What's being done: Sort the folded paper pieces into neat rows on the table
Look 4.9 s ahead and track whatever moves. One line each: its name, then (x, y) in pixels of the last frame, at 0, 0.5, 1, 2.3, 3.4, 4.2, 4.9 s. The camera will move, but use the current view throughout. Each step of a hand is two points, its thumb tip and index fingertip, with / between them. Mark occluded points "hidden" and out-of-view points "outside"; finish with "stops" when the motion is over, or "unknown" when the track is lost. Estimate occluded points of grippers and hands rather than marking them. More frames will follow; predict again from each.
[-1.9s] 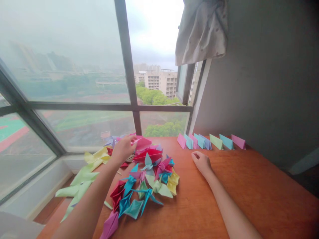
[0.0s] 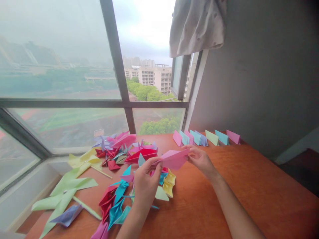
pink paper airplane: (174, 159) (192, 143) (214, 132) (207, 138) stops
red paper airplane: (142, 155) (142, 155) (142, 155) (142, 155) (142, 139) (176, 162) (220, 127)
left hand: (162, 164)/(163, 161) (163, 164)/(164, 163) (175, 176)/(179, 173) (163, 172)/(168, 168) (130, 148)/(132, 147) (162, 164)/(165, 161) (168, 172)/(172, 166)
right hand: (186, 156)/(184, 155) (203, 147)/(201, 146) (217, 138)/(217, 141) (194, 152)/(191, 152) (190, 155)/(187, 155) (188, 163)/(186, 161) (225, 135)/(224, 137)

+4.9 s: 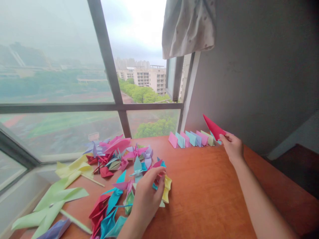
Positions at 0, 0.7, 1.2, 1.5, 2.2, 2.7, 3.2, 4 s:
red paper airplane: (214, 128) (215, 133) (214, 137) stops
pink paper airplane: (119, 145) (119, 145) (119, 145) (119, 145) (119, 145) (121, 144) (124, 137) (177, 183)
left hand: (163, 177)/(167, 171) (164, 182)/(169, 175) (164, 181)/(169, 175) (164, 181)/(169, 174) (133, 167)/(136, 164) (112, 148)/(114, 148) (115, 139)/(117, 140) (163, 188)/(169, 189)
right hand: (220, 135)/(218, 137) (220, 136)/(220, 139) (218, 140)/(219, 141) (222, 138)/(220, 141) (190, 152)/(188, 155) (187, 157)/(185, 159) (187, 157)/(185, 159) (193, 180)/(189, 180)

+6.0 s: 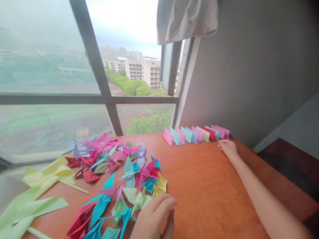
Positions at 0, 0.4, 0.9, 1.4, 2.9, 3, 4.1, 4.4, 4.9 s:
pale green paper crane: (138, 200) (138, 200) (138, 200) (138, 200) outside outside (162, 237) (165, 238) (180, 152)
left hand: (169, 210)/(180, 208) outside/(142, 228) unknown
right hand: (219, 142)/(218, 144) (183, 166)/(181, 166) (166, 207)/(163, 201) (159, 215)/(157, 202) outside outside outside outside (185, 156)/(185, 158)

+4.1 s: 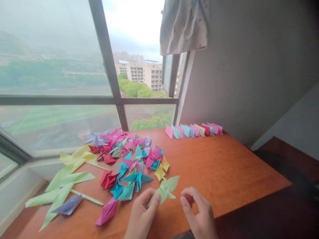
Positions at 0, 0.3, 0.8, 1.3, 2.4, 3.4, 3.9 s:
pale green paper crane: (165, 189) (167, 191) (179, 143) (177, 141) stops
teal paper crane: (138, 179) (138, 179) (138, 179) (138, 179) (138, 179) (137, 178) (167, 170)
left hand: (163, 195)/(160, 205) (164, 198)/(162, 210) (167, 205)/(165, 215) (168, 204)/(167, 213) (166, 203)/(167, 211) (135, 181)/(135, 180) (168, 176)/(169, 176)
right hand: (183, 197)/(182, 199) (175, 199)/(174, 204) (183, 145)/(183, 148) (179, 144)/(180, 146) (173, 154)/(174, 158) (174, 154)/(174, 158) (169, 165)/(167, 167)

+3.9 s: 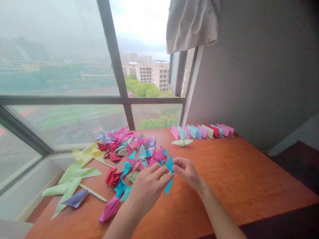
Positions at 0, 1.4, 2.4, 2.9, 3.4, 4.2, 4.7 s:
teal paper crane: (169, 173) (161, 162) (197, 141) stops
left hand: (170, 179)/(171, 178) (157, 171)/(157, 176) (164, 178)/(164, 187) (165, 179)/(164, 189) (165, 180)/(164, 189) (165, 180)/(165, 188) (164, 179)/(165, 186)
right hand: (172, 167)/(171, 169) (177, 159)/(177, 162) (200, 146)/(201, 149) (199, 145)/(200, 148) (196, 145)/(197, 147) (196, 145)/(196, 147) (185, 155)/(184, 159)

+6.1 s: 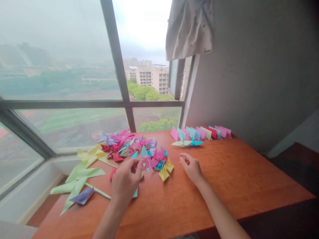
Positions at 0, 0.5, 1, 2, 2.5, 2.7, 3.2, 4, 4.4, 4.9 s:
pink paper crane: (144, 163) (166, 175) (169, 185) (183, 165) (207, 146) (205, 145) (205, 143) (206, 143) (204, 142) (204, 142)
left hand: (141, 163)/(140, 165) (159, 177)/(160, 180) (165, 189)/(164, 198) (163, 192)/(163, 203) (165, 192)/(165, 204) (165, 192)/(164, 205) (166, 194)/(165, 205) (166, 193)/(165, 205) (166, 194)/(165, 205) (165, 191)/(165, 202)
right hand: (181, 158)/(179, 156) (169, 174)/(165, 176) (175, 178)/(172, 183) (190, 170)/(190, 174) (212, 149)/(213, 151) (209, 147)/(210, 149) (207, 145)/(208, 147) (207, 145)/(207, 146) (193, 148)/(192, 151) (162, 155)/(162, 157)

